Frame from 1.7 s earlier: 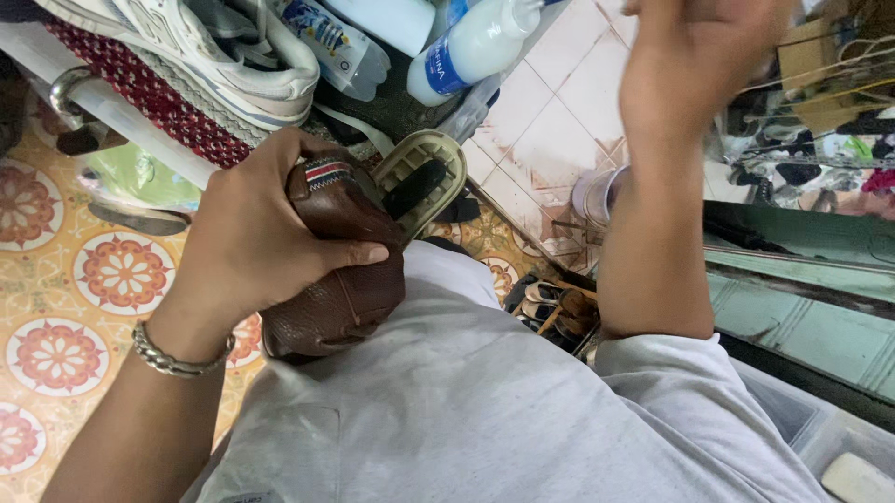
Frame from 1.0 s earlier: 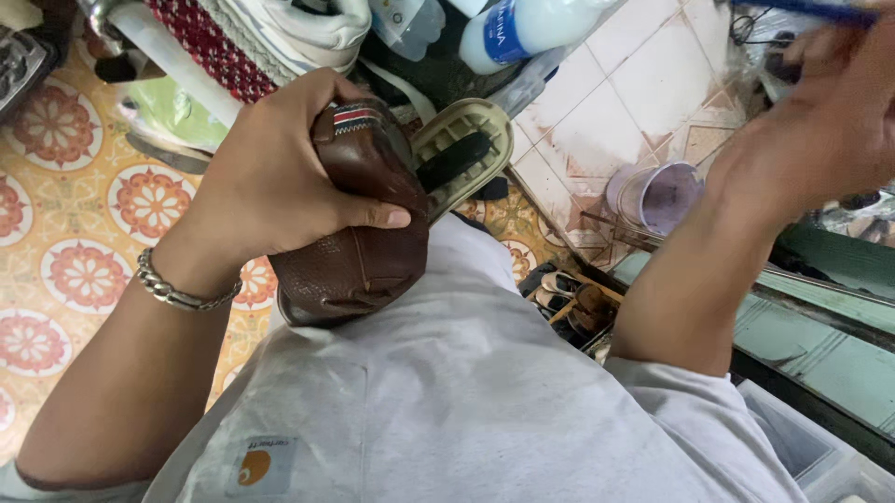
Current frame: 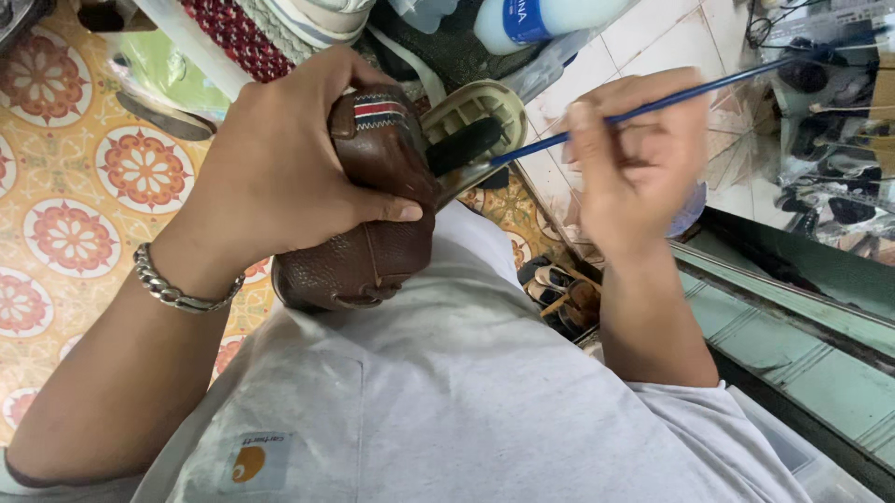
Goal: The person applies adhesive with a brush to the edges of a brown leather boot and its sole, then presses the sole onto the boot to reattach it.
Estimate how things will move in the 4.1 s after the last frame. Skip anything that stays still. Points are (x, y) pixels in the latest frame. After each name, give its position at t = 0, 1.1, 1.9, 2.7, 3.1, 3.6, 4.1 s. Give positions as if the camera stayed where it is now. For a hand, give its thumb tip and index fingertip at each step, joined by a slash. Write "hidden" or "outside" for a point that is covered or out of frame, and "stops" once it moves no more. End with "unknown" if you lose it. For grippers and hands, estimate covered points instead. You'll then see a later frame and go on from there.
blue-handled paintbrush: (615, 119) (621, 83) outside outside (750, 88) (660, 77) (650, 64)
right hand: (574, 109)/(613, 110) (611, 48)/(637, 49) outside outside (761, 64)/(730, 96) (632, 71)/(643, 49) (637, 45)/(632, 17)

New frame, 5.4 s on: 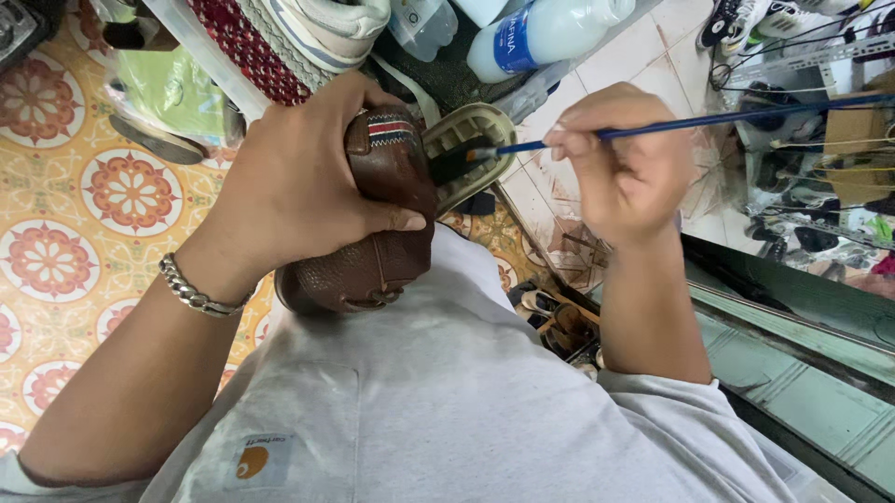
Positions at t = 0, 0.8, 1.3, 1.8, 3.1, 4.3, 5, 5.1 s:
blue-handled paintbrush: (678, 124) (831, 11) outside (671, 117) (568, 162) (583, 174) (573, 197) (604, 189)
left hand: (416, 223)/(391, 115) (423, 225)/(377, 115) (422, 226)/(378, 114) (424, 225)/(377, 116) (424, 229)/(375, 114) (414, 238)/(367, 120) (409, 241)/(363, 124) (407, 242)/(360, 125)
right hand: (588, 122)/(583, 118) outside outside (691, 99)/(705, 103) (562, 146)/(572, 158) (555, 162)/(570, 163) (560, 189)/(579, 190) (584, 178)/(603, 181)

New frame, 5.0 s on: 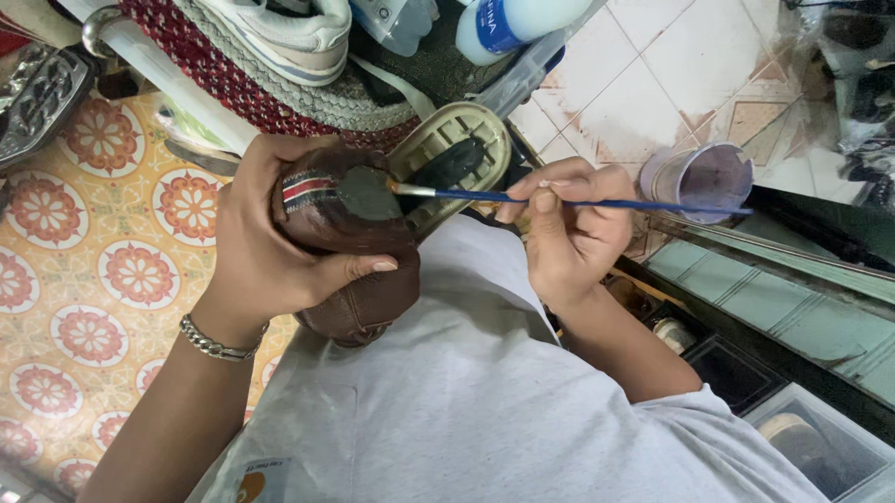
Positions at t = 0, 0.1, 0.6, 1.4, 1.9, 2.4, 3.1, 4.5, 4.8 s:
blue-handled paintbrush: (566, 201) (601, 189) outside outside (558, 173) (551, 196) (592, 205) (609, 211) (772, 73)
left hand: (393, 266)/(329, 152) (392, 267)/(326, 154) (393, 268)/(330, 156) (392, 268)/(331, 158) (390, 266)/(332, 155) (387, 268)/(334, 154) (383, 275)/(328, 161) (383, 270)/(319, 161) (388, 247)/(335, 145)
right hand: (550, 193)/(573, 192) (575, 179)/(599, 179) outside outside (562, 161)/(586, 161) (548, 186)/(576, 191) (552, 191)/(585, 201) (572, 199)/(602, 210) (848, 65)/(885, 51)

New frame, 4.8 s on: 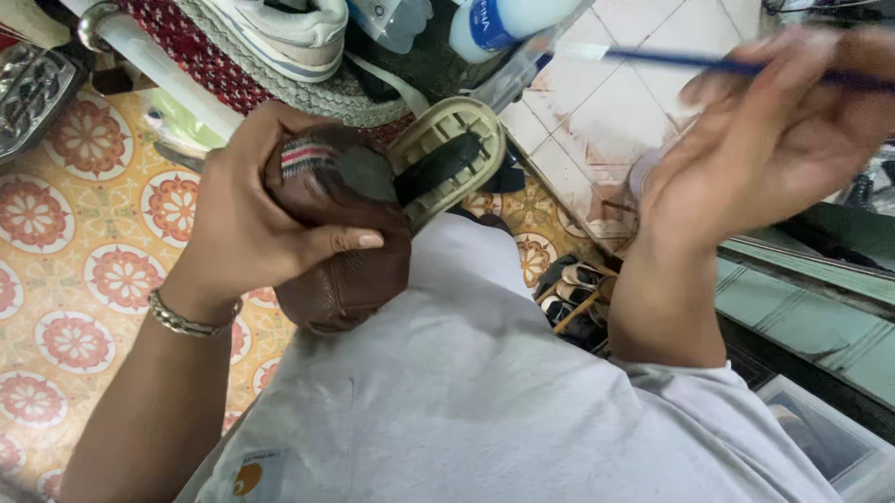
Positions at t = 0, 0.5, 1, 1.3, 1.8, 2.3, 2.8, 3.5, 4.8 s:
brown leather shoe with partly detached beige sole: (358, 217) (385, 216) (386, 218) (362, 210) (329, 215) (323, 215) (326, 219) (315, 211) (338, 221)
blue-handled paintbrush: (741, 67) outside outside outside (582, 96) (481, 118) (437, 118) (471, 121) (663, 43)
left hand: (383, 239)/(331, 140) (418, 232)/(340, 127) (450, 301)/(376, 157) (400, 281)/(276, 110) (361, 283)/(243, 124) (359, 281)/(247, 125) (362, 279)/(252, 133) (352, 276)/(241, 124) (370, 278)/(279, 135)
right hand: (809, 58)/(841, 45) outside outside outside (583, 50)/(622, 74) (416, 140)/(448, 123) (383, 132)/(406, 105) (435, 97)/(466, 86) outside/(721, 7)

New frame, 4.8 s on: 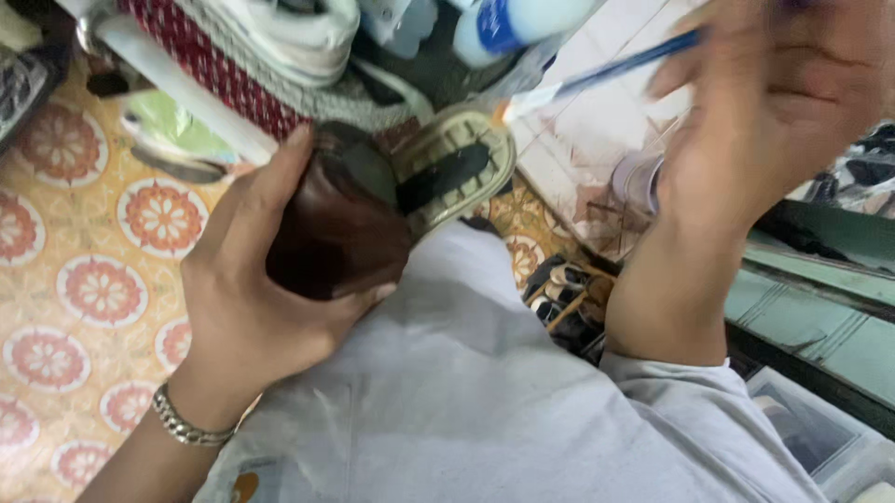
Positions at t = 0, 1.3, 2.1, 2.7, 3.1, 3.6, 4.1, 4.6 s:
brown leather shoe with partly detached beige sole: (355, 221) (331, 216) (318, 208) stops
blue-handled paintbrush: (678, 45) outside (558, 206) (539, 242) (555, 252) (598, 277) (582, 165) (569, 97)
left hand: (385, 279)/(299, 134) (361, 282)/(265, 90) (350, 280)/(255, 78) (352, 280)/(255, 82) (353, 279)/(251, 83) (346, 277)/(246, 83) (337, 281)/(253, 83) (343, 285)/(257, 85)
right hand: outside/(733, 11) outside (547, 190)/(580, 205) (525, 233)/(565, 250) (520, 237)/(543, 238) (552, 254)/(591, 270) (563, 143)/(595, 143) (519, 90)/(561, 87)

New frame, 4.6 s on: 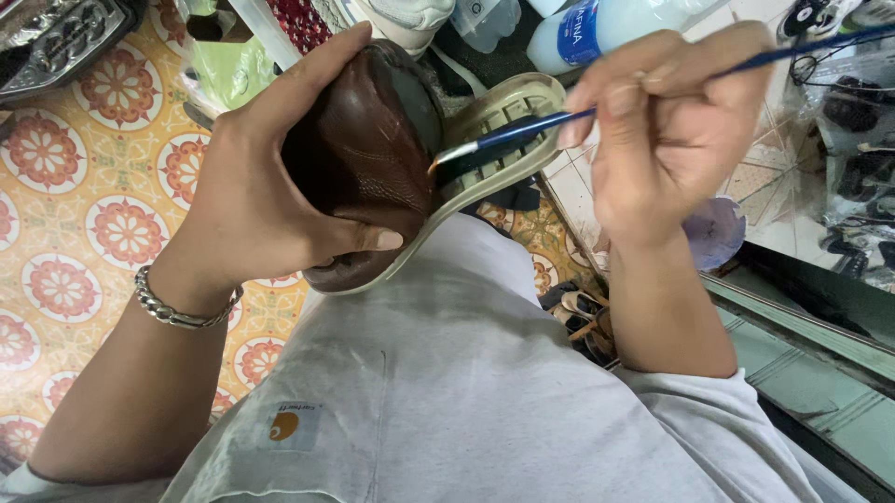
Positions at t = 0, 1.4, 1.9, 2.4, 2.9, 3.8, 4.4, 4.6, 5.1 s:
brown leather shoe with partly detached beige sole: (385, 165) (392, 175) (397, 177) (457, 179) (460, 192) (462, 181) (458, 178) stops
blue-handled paintbrush: (664, 91) (668, 136) (669, 124) outside outside (736, 190) (701, 285) (699, 313) (677, 318)
left hand: (393, 244)/(359, 35) (399, 251)/(373, 47) (403, 257)/(379, 53) (447, 247)/(417, 71) (450, 256)/(436, 113) (449, 236)/(438, 110) (444, 235)/(434, 100) stops
right hand: (616, 76)/(658, 80) (562, 164)/(613, 156) (661, 107)/(698, 116) outside outside (795, 191)/(817, 210) (677, 264)/(711, 291) (659, 278)/(698, 302) (640, 288)/(677, 314)

